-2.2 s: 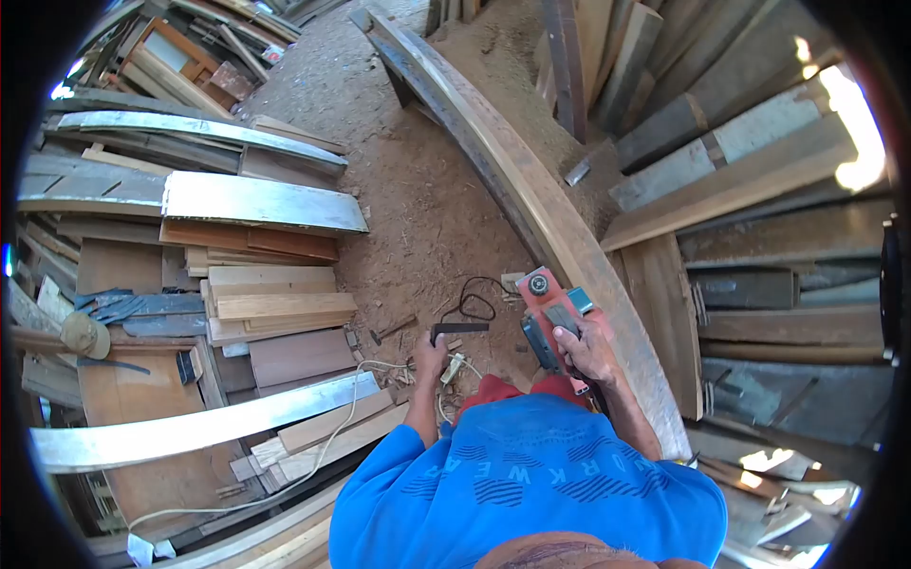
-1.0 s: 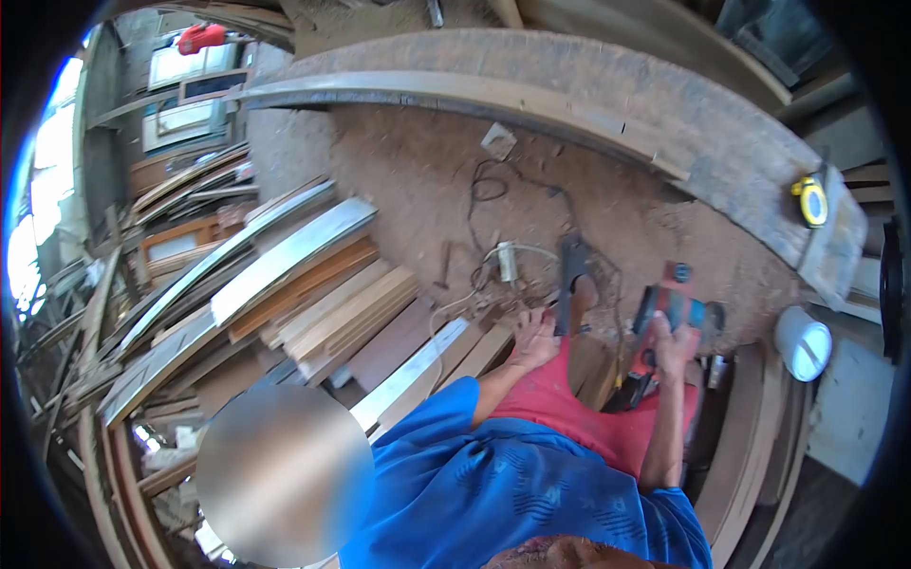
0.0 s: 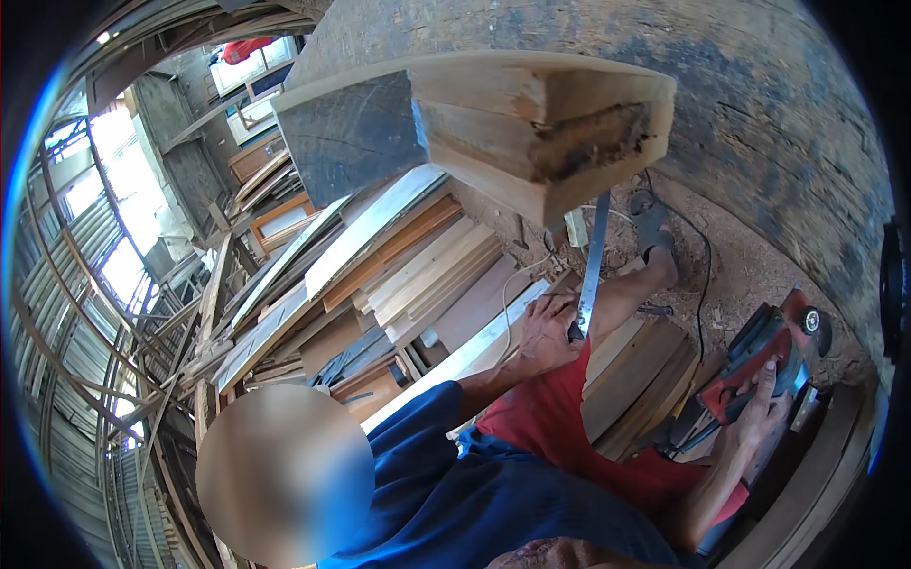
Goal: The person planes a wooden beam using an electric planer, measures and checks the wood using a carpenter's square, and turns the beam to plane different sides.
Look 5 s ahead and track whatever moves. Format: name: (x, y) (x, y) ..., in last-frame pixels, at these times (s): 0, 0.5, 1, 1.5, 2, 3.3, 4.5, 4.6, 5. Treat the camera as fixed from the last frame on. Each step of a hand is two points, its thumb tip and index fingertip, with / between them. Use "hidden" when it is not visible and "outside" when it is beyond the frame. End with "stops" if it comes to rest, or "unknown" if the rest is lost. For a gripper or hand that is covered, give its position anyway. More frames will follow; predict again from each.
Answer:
red and teal electric planer: (762, 367) (760, 360) (745, 380) (744, 375) (645, 365) (151, 220) (214, 157) (212, 158) (221, 152)
metal carpenter's square: (594, 267) (591, 287) (592, 316) (591, 329) (567, 304) (517, 331) (446, 256) (436, 253) (429, 258)
left hand: (578, 334)/(576, 311) (581, 338)/(580, 308) (581, 344)/(581, 317) (586, 338)/(583, 312) (564, 332)/(559, 323) (550, 356)/(537, 352) (456, 257)/(458, 256) (445, 253)/(448, 253) (435, 259)/(439, 260)
right hand: (770, 363)/(772, 357) (772, 351)/(773, 346) (767, 350)/(764, 358) (762, 342)/(764, 342) (614, 394)/(653, 370) (138, 250)/(157, 239) (206, 159)/(217, 154) (205, 160)/(215, 155) (215, 150)/(223, 148)

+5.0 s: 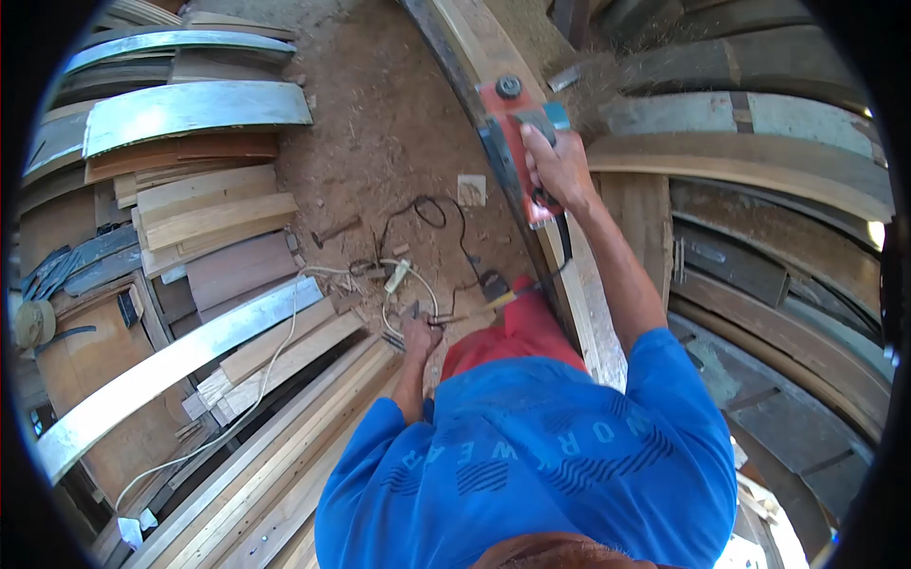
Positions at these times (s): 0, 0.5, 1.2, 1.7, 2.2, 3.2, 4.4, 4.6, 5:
red and teal electric planer: (521, 147) (499, 93) (459, 19) outside outside outside outside stops
metal carpenter's square: (413, 312) (400, 287) (366, 230) (334, 186) (329, 151) (330, 67) outside stops
left hand: (438, 327)/(431, 324) (419, 300)/(415, 299) (387, 239)/(382, 240) (358, 194)/(352, 195) (350, 157)/(344, 159) (340, 74)/(340, 74) outside stops
right hand: (525, 130)/(529, 155) (499, 73)/(505, 99) (457, 5)/(466, 26) outside outside outside outside outside outside

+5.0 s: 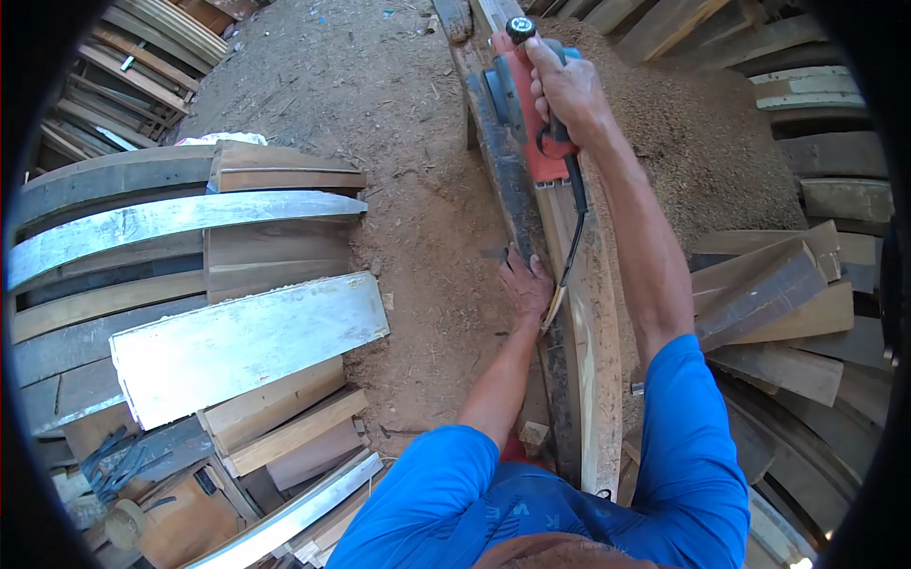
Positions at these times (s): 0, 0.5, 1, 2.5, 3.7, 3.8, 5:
red and teal electric planer: (535, 100) (593, 172) (633, 471) outside outside outside hidden
metal carpenter's square: (495, 253) (502, 257) (512, 254) hidden hidden outside hidden
notched wooden beam: (581, 313) (581, 313) (581, 313) (581, 313) (581, 313) (581, 313) outside
left hand: (534, 257)/(509, 244) (536, 255)/(510, 241) (532, 257)/(504, 243) (596, 515)/(588, 496) outside outside outside
right hand: (530, 44)/(532, 85) (626, 162)/(615, 197) (651, 510)/(641, 494) outside outside outside outside

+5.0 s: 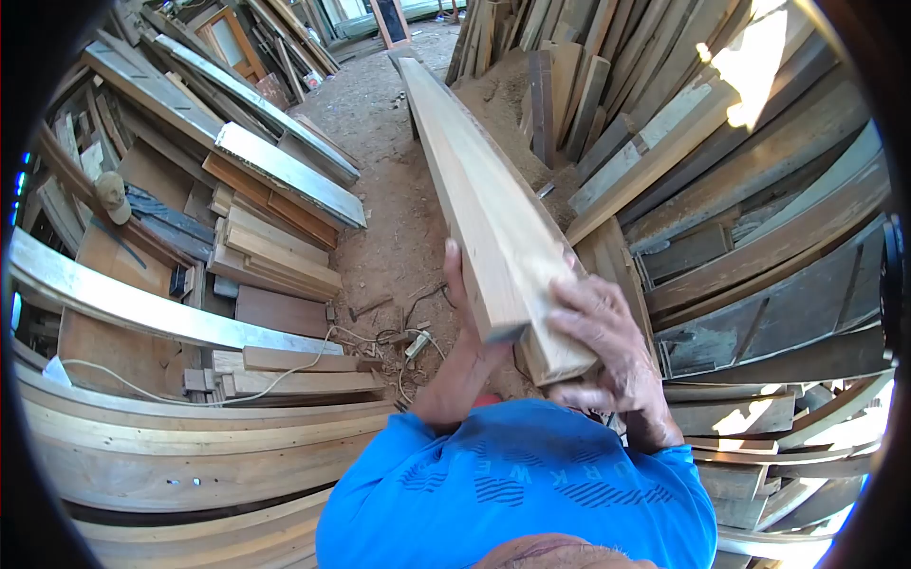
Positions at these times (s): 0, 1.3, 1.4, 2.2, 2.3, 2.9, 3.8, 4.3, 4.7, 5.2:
metal carpenter's square: hidden hidden hidden (437, 179) (434, 177) (414, 150) (288, 90) (515, 87) (511, 90) (493, 73)
notched wooden beam: (481, 199) (421, 148) (411, 145) (430, 124) (432, 121) (438, 111) (466, 114) (459, 112) (458, 118) (463, 111)
left hand: (444, 247)/(538, 227) (370, 148)/(449, 127) (369, 145)/(446, 130) (444, 144)/(485, 146) (444, 143)/(483, 144) (426, 148)/(465, 143) (253, 176)/(253, 163) (442, 130)/(442, 134) (439, 133)/(440, 137) (409, 128)/(408, 135)
right hand: (551, 395)/(560, 313) (479, 272)/(535, 197) (469, 271)/(526, 199) (472, 225)/(505, 177) (473, 220)/(506, 174) (453, 221)/(510, 145) (466, 239)/(531, 156) (474, 246)/(535, 167) (470, 254)/(529, 171) (474, 239)/(526, 157)

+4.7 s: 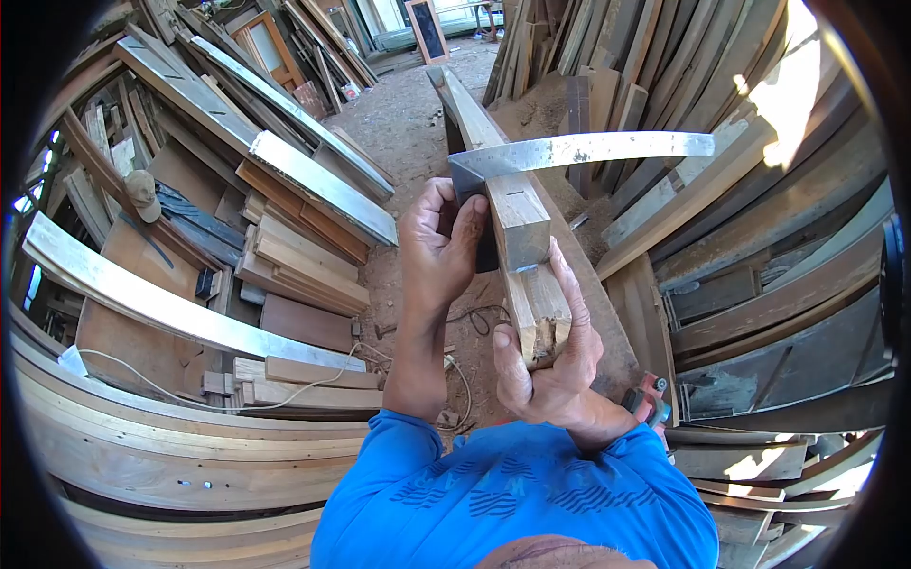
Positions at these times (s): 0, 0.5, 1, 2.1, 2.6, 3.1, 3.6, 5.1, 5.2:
metal carpenter's square: (558, 149) (540, 129) (372, 245) hidden (738, 378) (769, 274) (783, 254) (573, 408) (550, 424)
notched wooden beam: (501, 185) (508, 183) (534, 173) (531, 266) (518, 310) (485, 274) (455, 270) (439, 374) (438, 379)
left hand: (480, 193)/(480, 196) (448, 186)/(447, 192) (349, 274)/(344, 257) (494, 293)/(547, 291) (464, 311)/(591, 303) (416, 289)/(567, 248) (368, 290)/(491, 241) (397, 400)/(467, 378) (397, 401)/(467, 380)
right hand: (504, 328)/(572, 253) (509, 319)/(570, 241) (520, 297)/(589, 218) (554, 418)/(569, 376) (613, 511)/(620, 499) (676, 225)/(610, 207) (759, 222)/(710, 230) (577, 409)/(563, 425) (560, 427)/(554, 443)

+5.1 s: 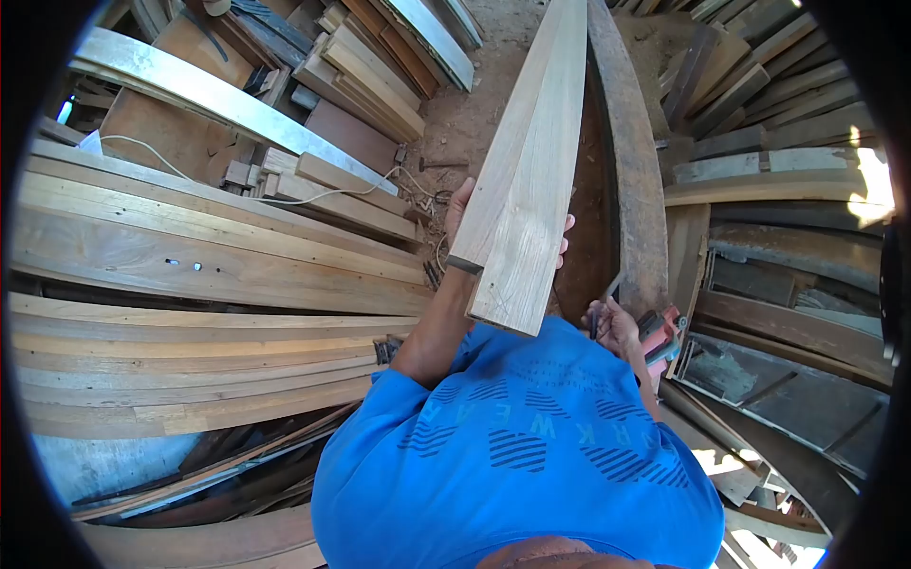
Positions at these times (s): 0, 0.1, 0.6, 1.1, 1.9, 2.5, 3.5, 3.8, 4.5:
metal carpenter's square: (609, 292) (580, 299) (609, 269) (650, 130) (525, 133) (531, 104) (604, 201) (588, 226) (579, 230)
notched wooden beam: (530, 164) (526, 169) (518, 174) (515, 173) (567, 167) (575, 161) (541, 183) stops
left hand: (471, 175)/(555, 182) (471, 177)/(554, 184) (463, 182)/(526, 181) (467, 188)/(523, 195) (556, 233)/(557, 214) (550, 215)/(556, 215) (506, 235)/(494, 197) (507, 237)/(499, 193) (508, 232)/(500, 185)
right hand: (612, 295)/(594, 305) (588, 307)/(575, 320) (610, 262)/(608, 267) (658, 191)/(656, 175) (586, 169)/(585, 163) (595, 139)/(595, 134) (661, 249)/(655, 248) (653, 261)/(644, 264) (639, 261)/(630, 268)

